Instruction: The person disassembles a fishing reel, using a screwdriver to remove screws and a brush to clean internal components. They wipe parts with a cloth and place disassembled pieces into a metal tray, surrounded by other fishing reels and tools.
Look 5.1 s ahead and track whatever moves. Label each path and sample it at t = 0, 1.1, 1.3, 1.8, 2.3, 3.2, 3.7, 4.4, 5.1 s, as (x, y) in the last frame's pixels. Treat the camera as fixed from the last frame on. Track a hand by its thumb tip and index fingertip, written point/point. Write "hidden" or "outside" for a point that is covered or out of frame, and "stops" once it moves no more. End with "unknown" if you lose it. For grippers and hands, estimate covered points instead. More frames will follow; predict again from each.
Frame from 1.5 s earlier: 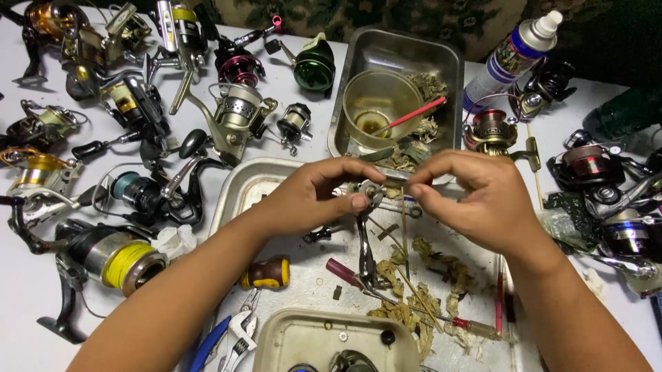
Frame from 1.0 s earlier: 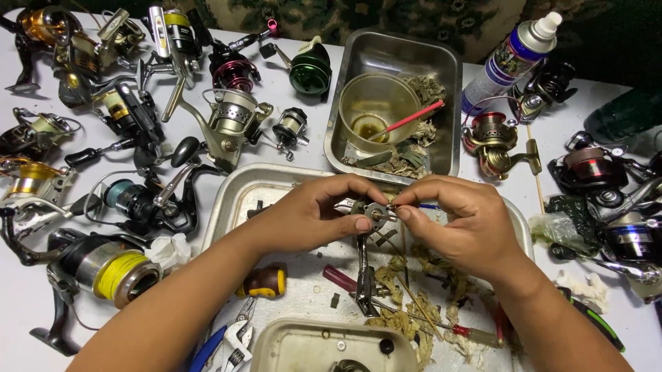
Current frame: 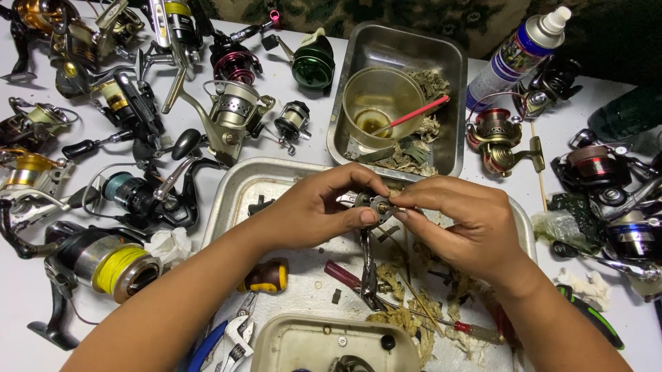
dark metal fishing reel body: (368, 222) (368, 220) (368, 221) (363, 219) (337, 168) (349, 180) (363, 200) stops
left hand: (373, 211)/(381, 189) (376, 212)/(385, 190) (376, 213)/(385, 192) (371, 208)/(379, 187) (318, 144)/(327, 118) (348, 167)/(355, 137) (367, 190)/(379, 165) (369, 191)/(381, 165) (373, 194)/(384, 167)
right hand: (402, 209)/(392, 203) (408, 206)/(396, 201) (401, 207)/(400, 200) (399, 205)/(393, 198) (369, 209)/(359, 206) (401, 181)/(399, 176) (380, 190)/(388, 185) (381, 195)/(385, 191) (379, 199)/(393, 195)

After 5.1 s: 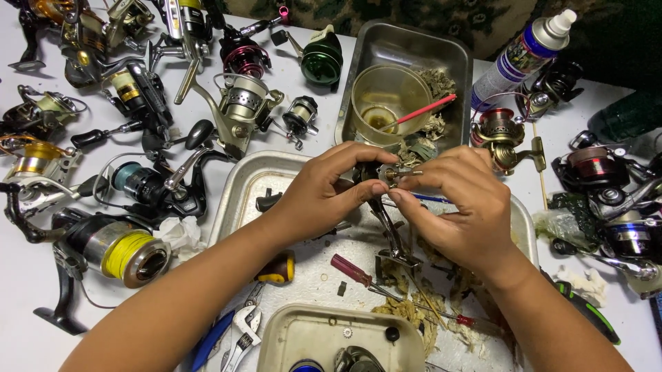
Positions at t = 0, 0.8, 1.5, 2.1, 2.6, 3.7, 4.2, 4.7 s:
dark metal fishing reel body: (372, 189) (338, 142) (348, 157) (379, 207) (375, 202) (376, 197) stops
left hand: (384, 187)/(395, 160) (327, 127)/(332, 101) (343, 143)/(348, 118) (393, 213)/(406, 187) (388, 205)/(398, 176) (391, 204)/(403, 176) (391, 204)/(401, 175) (390, 198)/(399, 172)
right hand: (389, 192)/(403, 188) (366, 211)/(353, 205) (379, 188)/(382, 184) (438, 190)/(440, 179) (389, 197)/(396, 185) (403, 190)/(411, 182) (399, 191)/(404, 186) (415, 190)/(426, 168)

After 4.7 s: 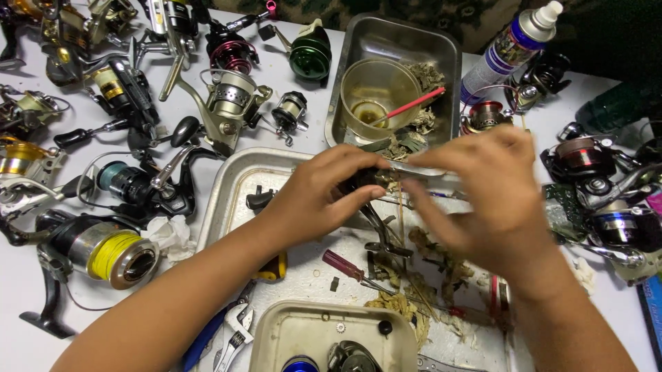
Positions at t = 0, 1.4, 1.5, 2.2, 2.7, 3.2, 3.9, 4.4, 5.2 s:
dark metal fishing reel body: (364, 190) (341, 155) (341, 152) (347, 160) (356, 178) (364, 211) stops
long screwdriver with clear and red handle: (453, 311) hidden hidden (470, 311) (557, 242) (585, 170) (563, 180) (547, 182) (549, 192)
left hand: (379, 192)/(388, 165) (338, 137)/(340, 114) (337, 135)/(337, 112) (342, 143)/(346, 125) (357, 166)/(366, 148) (377, 202)/(388, 188) (377, 203)/(390, 189) (378, 205)/(392, 189) (380, 210)/(393, 194)
right hand: (403, 183)/(414, 160) (384, 258)/(380, 257) (413, 266)/(418, 268) (480, 322)/(480, 318) (611, 234)/(589, 213) outside/(635, 135) (630, 175)/(613, 140) (613, 194)/outside (574, 193)/(634, 170)

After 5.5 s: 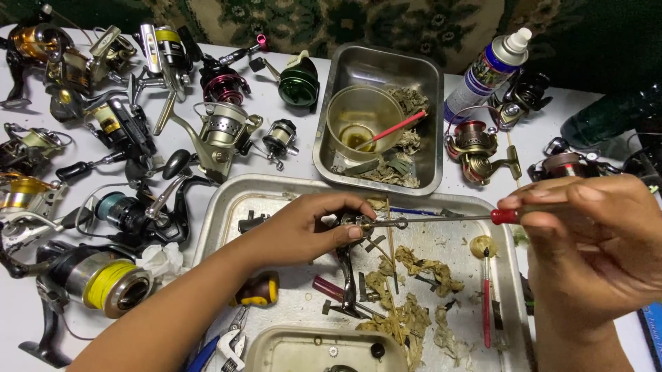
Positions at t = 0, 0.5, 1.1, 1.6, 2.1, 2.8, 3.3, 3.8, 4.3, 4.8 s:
dark metal fishing reel body: (350, 232) (346, 228) (344, 219) (335, 230) (333, 226) (335, 227) (338, 231) (336, 225) stops
long screwdriver with clear and red handle: (501, 216) (491, 211) (485, 196) (494, 214) (492, 213) (495, 216) (497, 206) (492, 212) (488, 213) (486, 211)
left hand: (360, 232)/(374, 214) (357, 227)/(371, 210) (352, 214)/(370, 198) (357, 222)/(377, 215) (354, 218)/(376, 211) (355, 220)/(373, 212) (357, 226)/(376, 218) (354, 220)/(375, 213) (354, 216)/(373, 210) (353, 215)/(372, 208)
right hand: (533, 213)/(582, 196) (525, 220)/(567, 171) (542, 206)/(571, 159) (530, 213)/(568, 180) (549, 228)/(590, 181) (533, 220)/(571, 193) (545, 217)/(577, 181) (547, 227)/(586, 169) (543, 220)/(578, 186) (523, 222)/(569, 155)

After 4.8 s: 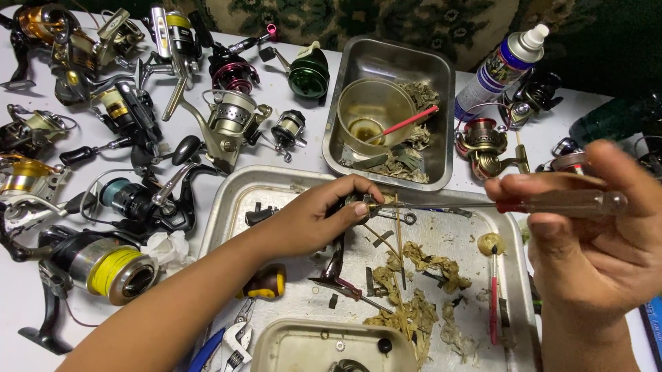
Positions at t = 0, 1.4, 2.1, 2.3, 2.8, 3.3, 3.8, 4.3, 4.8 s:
dark metal fishing reel body: (346, 213) (349, 213) (347, 214) (347, 215) (347, 214) (345, 217) (346, 231) stops
long screwdriver with clear and red handle: (506, 205) (514, 209) (540, 192) (535, 191) (524, 216) (529, 220) (529, 213) (527, 216) (521, 214)
left hand: (367, 207)/(384, 201) (366, 208)/(385, 202) (366, 206)/(383, 198) (366, 209)/(385, 198) (367, 207)/(385, 197) (365, 209)/(385, 203) (370, 222)/(389, 221) stops
right hand: (544, 217)/(596, 148) (556, 204)/(593, 203) (613, 189)/(623, 159) (601, 191)/(614, 158) (600, 247)/(637, 187) (611, 245)/(557, 211) (610, 229)/(586, 199) (572, 223)/(631, 199) (604, 240)/(631, 178)

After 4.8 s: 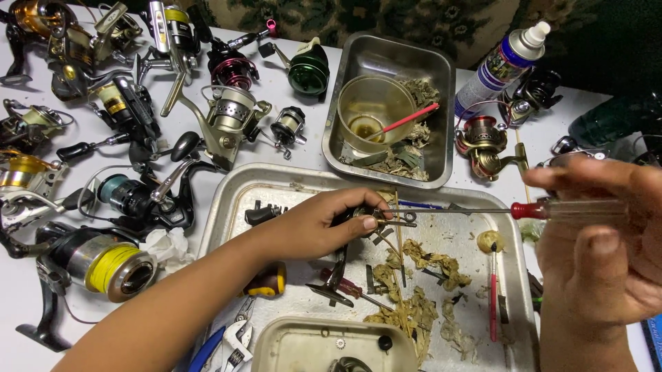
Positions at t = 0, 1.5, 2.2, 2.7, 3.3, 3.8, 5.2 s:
dark metal fishing reel body: (352, 227) (352, 223) (350, 224) (350, 221) (349, 220) (350, 222) (349, 208)
long screwdriver with clear and red handle: (522, 211) (525, 202) (528, 208) (526, 198) (527, 210) (524, 208) (515, 195)
left hand: (373, 220)/(389, 214) (373, 219)/(389, 208) (374, 218)/(389, 207) (373, 216)/(389, 204) (372, 214)/(389, 201) (376, 218)/(390, 205) (371, 200)/(383, 186)
right hand: (606, 237)/(633, 175) (607, 217)/(646, 143) (579, 218)/(614, 197) (591, 217)/(637, 157) (569, 211)/(616, 189) (563, 201)/(614, 192) (548, 184)/(572, 172)

